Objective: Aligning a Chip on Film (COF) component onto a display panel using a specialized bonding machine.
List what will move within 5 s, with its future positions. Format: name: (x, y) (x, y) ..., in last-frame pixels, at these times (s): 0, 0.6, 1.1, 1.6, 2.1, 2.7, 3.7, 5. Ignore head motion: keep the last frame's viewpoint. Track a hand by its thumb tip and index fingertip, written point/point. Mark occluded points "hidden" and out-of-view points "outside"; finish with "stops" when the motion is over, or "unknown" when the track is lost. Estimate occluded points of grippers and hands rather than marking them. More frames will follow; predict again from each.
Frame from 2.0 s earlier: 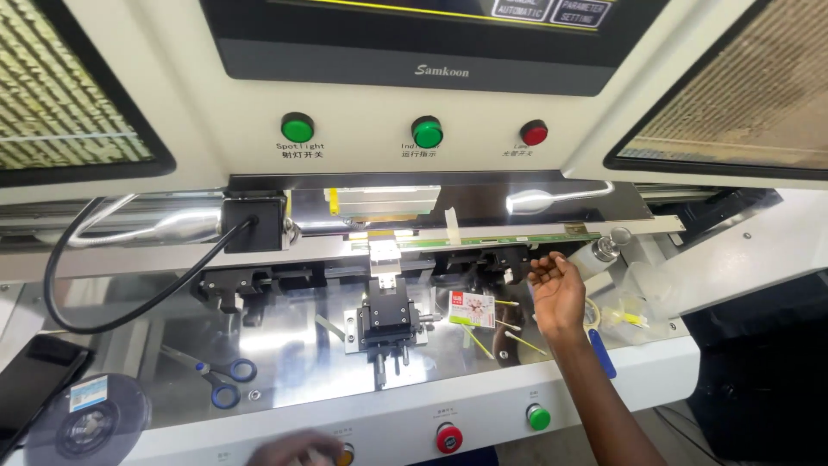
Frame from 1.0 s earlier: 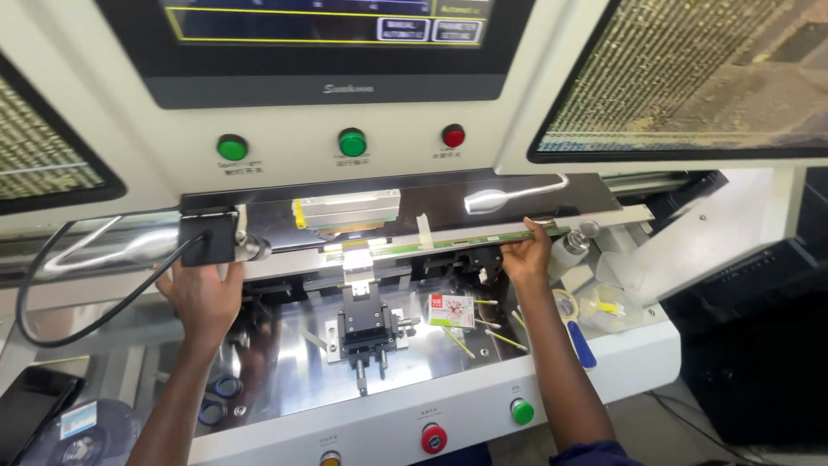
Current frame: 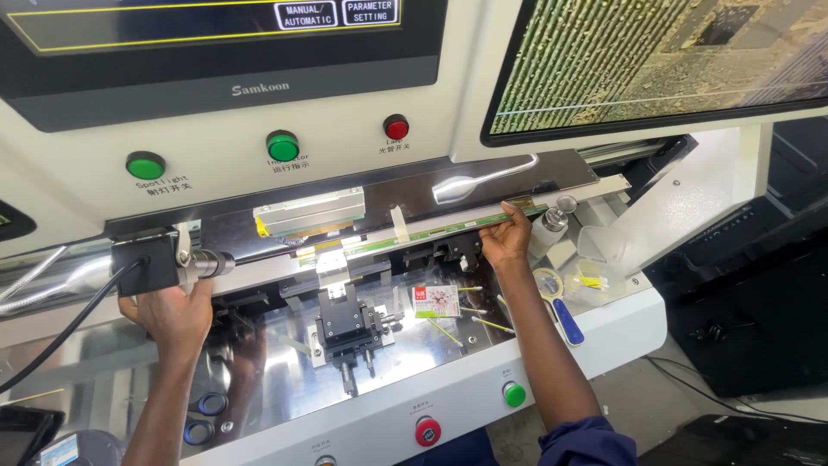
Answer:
left hand: (203, 282)/(180, 261) (205, 279)/(172, 251) (201, 282)/(174, 258) (197, 265)/(169, 246) (194, 264)/(183, 254) (281, 290)/(298, 306) (316, 270)/(307, 301) (315, 271)/(311, 295)
right hand: (500, 207)/(507, 208) (505, 220)/(510, 211) (504, 220)/(509, 208) (508, 216)/(502, 201) (509, 217)/(502, 201) (476, 266)/(470, 260) (327, 265)/(331, 288) (333, 269)/(333, 302)

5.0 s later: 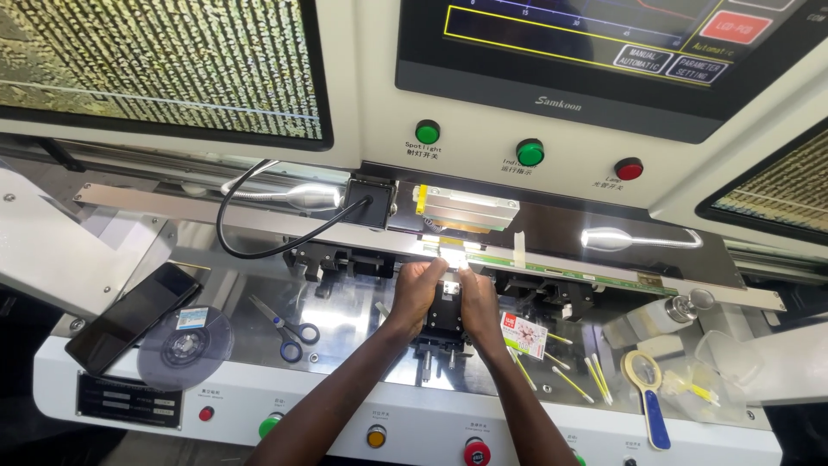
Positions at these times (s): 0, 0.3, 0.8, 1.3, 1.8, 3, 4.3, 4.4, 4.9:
hinged metal COF clamp: (452, 259) (454, 261) (449, 366) (438, 385) stops
left hand: (447, 266)/(438, 285) (452, 269)/(443, 294) (432, 376)/(435, 349) (391, 362)/(416, 336) (400, 238)/(401, 214) (401, 230)/(403, 208) (344, 224)/(340, 220) stops
right hand: (461, 270)/(446, 299) (463, 275)/(454, 305) (481, 379)/(476, 356) (643, 297)/(638, 296) (649, 280)/(636, 268) (642, 281)/(638, 264) stops

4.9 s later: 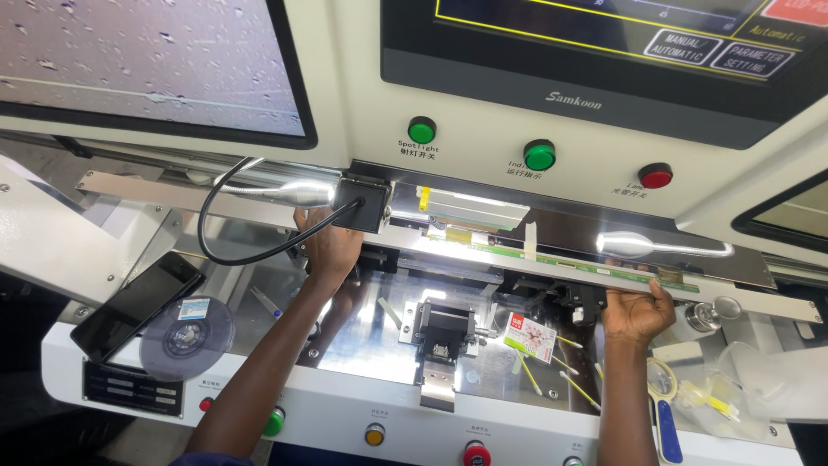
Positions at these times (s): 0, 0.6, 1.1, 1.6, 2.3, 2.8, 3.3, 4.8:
right hand: (656, 281)/(655, 266) (655, 280)/(654, 266) (649, 280)/(651, 265) (652, 279)/(654, 263) (653, 279)/(654, 265) (646, 321)/(641, 297) (536, 232)/(539, 227) (546, 237)/(542, 246)

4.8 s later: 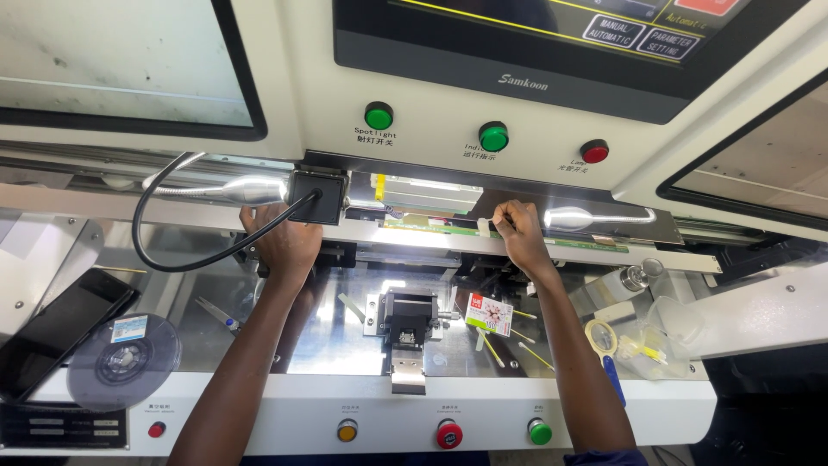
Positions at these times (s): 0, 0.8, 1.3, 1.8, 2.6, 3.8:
left hand: (303, 209)/(299, 224) (305, 204)/(300, 211) (429, 259)/(452, 246) (445, 265)/(474, 240) (439, 263)/(470, 238) (456, 258)/(475, 223)
right hand: (498, 217)/(495, 226) (500, 228)/(499, 232) (493, 231)/(499, 228) (492, 233)/(498, 234) (494, 231)/(498, 235) (495, 226)/(499, 220)

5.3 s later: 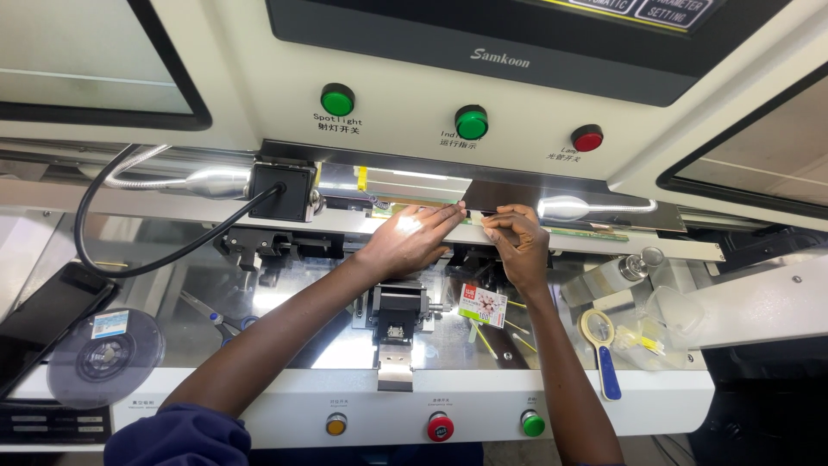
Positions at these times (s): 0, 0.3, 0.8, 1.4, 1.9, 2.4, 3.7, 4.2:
strip of white masking tape: (476, 217) (476, 217) (477, 218) (477, 219) (478, 220) (478, 221) (480, 240) (482, 237)
right hand: (486, 226)/(487, 227) (486, 227)/(487, 228) (487, 229)/(489, 230) (487, 232)/(488, 233) (488, 234)/(489, 236) (487, 235)/(490, 237) (483, 292)/(478, 264) (474, 323)/(482, 278)

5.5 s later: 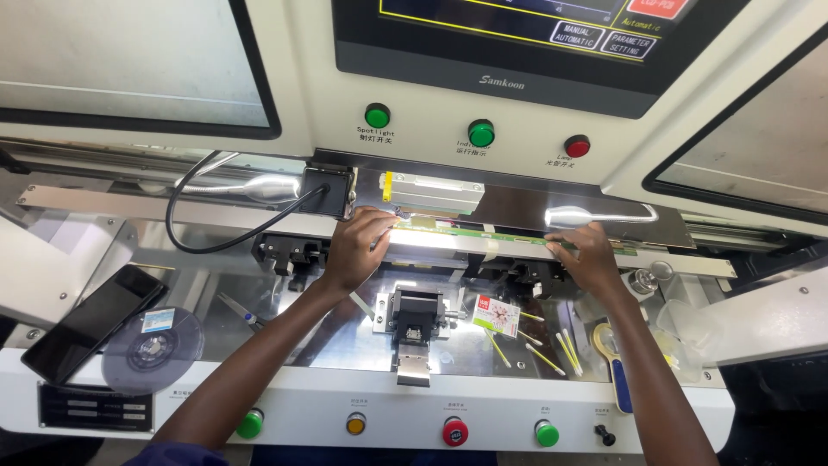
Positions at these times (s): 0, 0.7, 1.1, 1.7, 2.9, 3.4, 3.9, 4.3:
strip of white masking tape: (490, 247) (490, 247) (490, 247) (490, 247) (499, 229) (494, 237) stops
left hand: (389, 232)/(399, 222) (393, 228)/(395, 223) (393, 222)/(394, 222) (396, 224)/(396, 216) (494, 237)/(491, 247) (486, 254)/(479, 264) (485, 261)/(476, 270) (485, 262)/(474, 271)

